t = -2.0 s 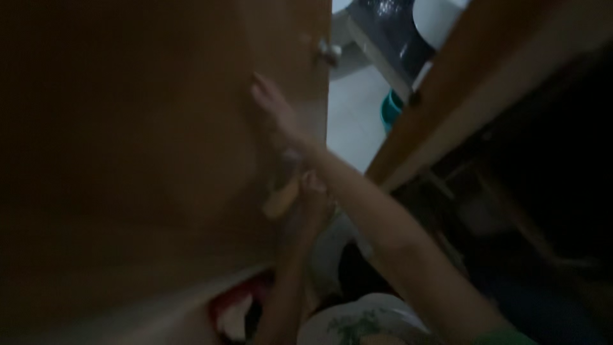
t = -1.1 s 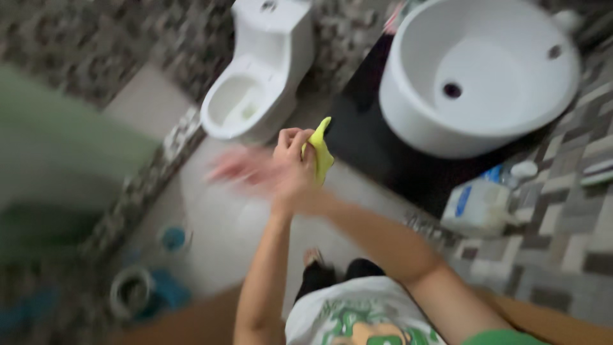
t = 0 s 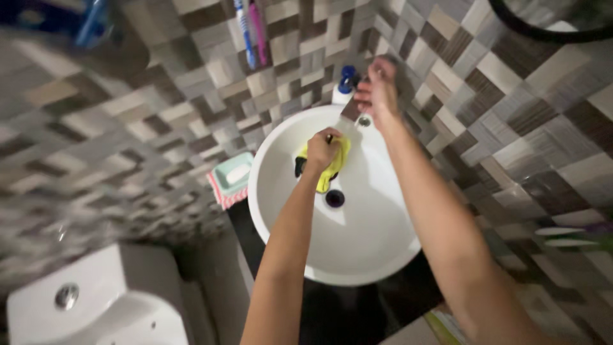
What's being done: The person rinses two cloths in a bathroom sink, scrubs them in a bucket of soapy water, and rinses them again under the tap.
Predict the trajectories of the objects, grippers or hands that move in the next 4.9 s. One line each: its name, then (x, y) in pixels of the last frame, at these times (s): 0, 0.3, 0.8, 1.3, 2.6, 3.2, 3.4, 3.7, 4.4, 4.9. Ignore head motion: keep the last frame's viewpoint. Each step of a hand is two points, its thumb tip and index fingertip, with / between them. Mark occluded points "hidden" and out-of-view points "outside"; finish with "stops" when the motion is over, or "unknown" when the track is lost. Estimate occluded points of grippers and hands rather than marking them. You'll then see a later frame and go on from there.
yellow and gray cloth with black trim: (324, 165) (326, 161) (331, 162) (357, 145) (334, 151) (344, 153) (350, 146) (360, 156) (359, 146) (362, 159)
metal faucet lever: (381, 69) (395, 67) (377, 60) stops
left hand: (337, 141)/(338, 134) (350, 129)/(348, 126) (346, 123)/(341, 120) (347, 129)/(342, 129) (326, 138)/(340, 135) (336, 138)/(342, 141) (343, 136)/(337, 134) (351, 138)/(347, 127) (343, 141)/(347, 144) (368, 131)/(364, 135)
right hand: (371, 66)/(374, 61) (393, 62)/(394, 55) (351, 130)/(351, 134) (371, 104)/(373, 105) (325, 131)/(330, 135) (341, 122)/(345, 123) (352, 122)/(353, 118) (363, 139)/(359, 128) (365, 118)/(366, 116) (361, 144)/(361, 124)

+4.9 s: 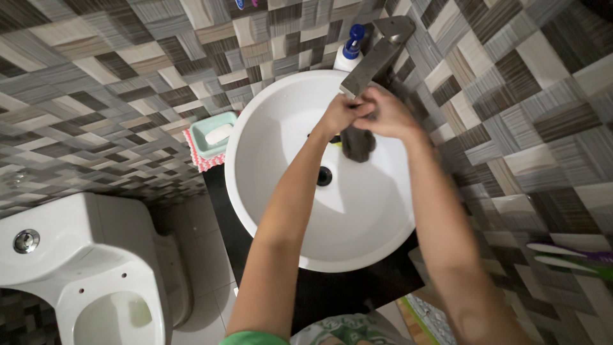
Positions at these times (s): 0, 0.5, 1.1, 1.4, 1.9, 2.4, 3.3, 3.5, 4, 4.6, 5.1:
yellow and gray cloth with black trim: (356, 140) (357, 129) (380, 104) (388, 102) (410, 88) (408, 96) (352, 124) (335, 120) (331, 113) (335, 129) (346, 125)
left hand: (368, 108)/(363, 113) (352, 107)/(355, 109) (347, 99)/(354, 106) (343, 98)/(345, 110) (332, 110)/(331, 121) (349, 114)/(340, 109) (337, 82)/(340, 83) (343, 69)/(345, 72) (310, 99)/(316, 102) (329, 116)/(333, 118) (338, 113)/(337, 99)
right hand: (359, 123)/(362, 100) (364, 91)/(369, 90) (411, 46)/(414, 45) (431, 30)/(434, 26) outside/(477, 25) (455, 11)/(458, 41) (387, 89)/(388, 78) (347, 120)/(354, 98) (354, 93)/(335, 90) (334, 102)/(335, 107) (348, 116)/(340, 102)

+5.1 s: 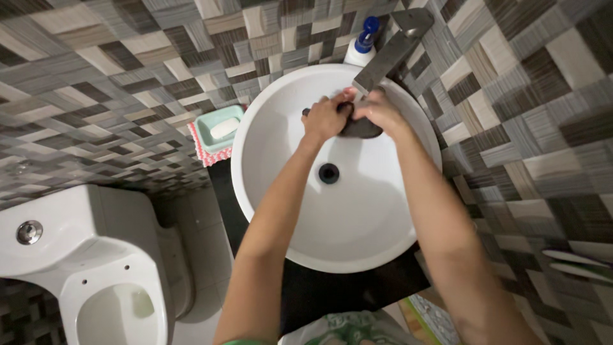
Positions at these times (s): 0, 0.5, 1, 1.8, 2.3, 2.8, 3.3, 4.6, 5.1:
yellow and gray cloth with black trim: (354, 123) (340, 118) (351, 122) (383, 101) (346, 112) (351, 115) (347, 111) (346, 127) (340, 161)
left hand: (347, 109)/(346, 95) (335, 88)/(325, 88) (349, 107)/(347, 101) (352, 104)/(346, 77) (347, 97)/(343, 86) (351, 94)/(350, 84) (354, 94)/(357, 93) (344, 99)/(343, 102) (350, 138)/(356, 136)
right hand: (358, 114)/(349, 98) (363, 111)/(363, 111) (365, 92)/(359, 96) (435, 77)/(418, 71) (364, 94)/(345, 95) (363, 98)/(348, 102) (336, 128)/(337, 124) (396, 82)/(400, 75) (332, 162)/(333, 159)

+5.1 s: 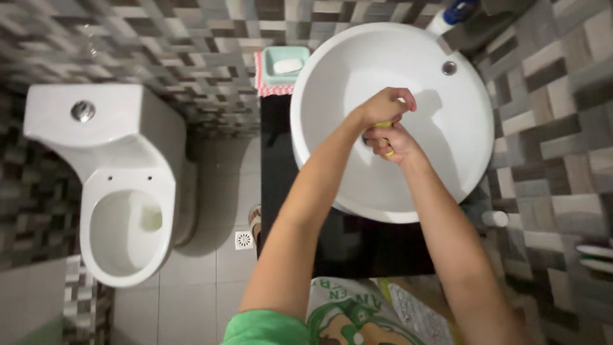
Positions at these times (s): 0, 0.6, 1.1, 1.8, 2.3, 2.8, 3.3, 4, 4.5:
yellow and gray cloth with black trim: (384, 132) (387, 133) (389, 133) outside outside outside outside outside outside
left hand: (404, 109)/(410, 109) (376, 104)/(373, 103) (404, 123)/(397, 96) outside outside outside outside outside outside
right hand: (375, 132)/(375, 132) (373, 126)/(380, 114) (388, 120)/(402, 102) outside outside outside outside outside outside

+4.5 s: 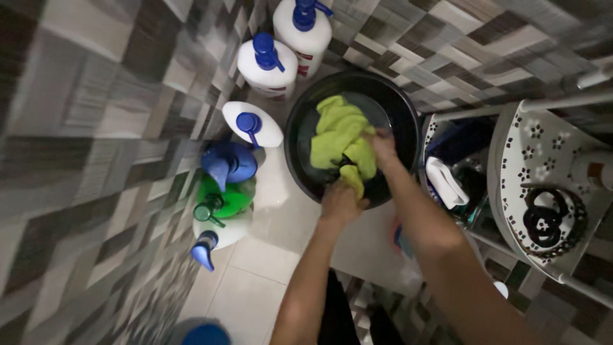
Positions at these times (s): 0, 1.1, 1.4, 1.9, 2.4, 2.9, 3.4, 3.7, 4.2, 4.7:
yellow and gray cloth with black trim: (351, 178) (334, 178) (334, 178) (334, 178) (334, 178) (334, 178) (334, 178) hidden hidden hidden
yellow-green cloth: (341, 136) (330, 147) (347, 159) (336, 123) (323, 137) (360, 145) (358, 150) (354, 156) (354, 159) (355, 162)
left hand: (364, 200)/(352, 191) (322, 136)/(328, 133) (334, 142)/(332, 142) (332, 145)/(320, 125) (339, 158)/(327, 130) (386, 160)/(388, 131) (345, 136)/(345, 133) (342, 136)/(356, 134) (377, 149)/(375, 154) (341, 152)/(343, 148)
right hand: (364, 133)/(365, 133) (324, 143)/(332, 147) (324, 141)/(335, 148) (337, 136)/(351, 114) (345, 139)/(347, 135) (388, 123)/(376, 120) (371, 125)/(360, 125) (343, 148)/(352, 152) (336, 191)/(336, 189) (336, 191)/(329, 188)

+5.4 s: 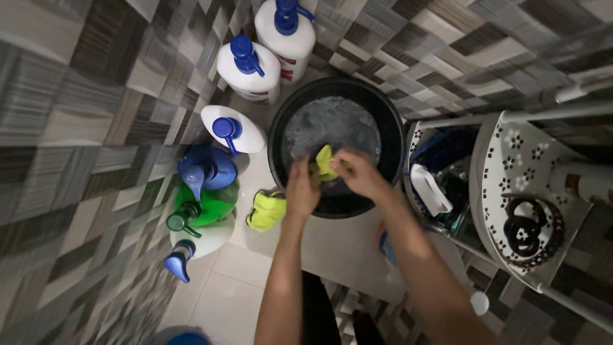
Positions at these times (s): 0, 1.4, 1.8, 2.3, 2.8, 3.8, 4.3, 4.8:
yellow and gray cloth with black trim: (325, 164) (325, 158) (324, 157) (331, 152) (321, 166) (319, 144) (346, 160) (349, 169)
left hand: (312, 178)/(306, 156) (314, 145)/(317, 142) (321, 151)/(328, 152) (319, 163)/(311, 151) (330, 163)/(327, 163) (328, 175)/(313, 151) (349, 169)/(351, 144) (362, 156)/(355, 154)
right hand: (332, 164)/(335, 162) (331, 159)/(329, 155) (320, 146)/(327, 157) (327, 157)/(343, 137) (312, 170)/(317, 167) (331, 159)/(337, 151) (363, 153)/(357, 149) (357, 155)/(334, 162)

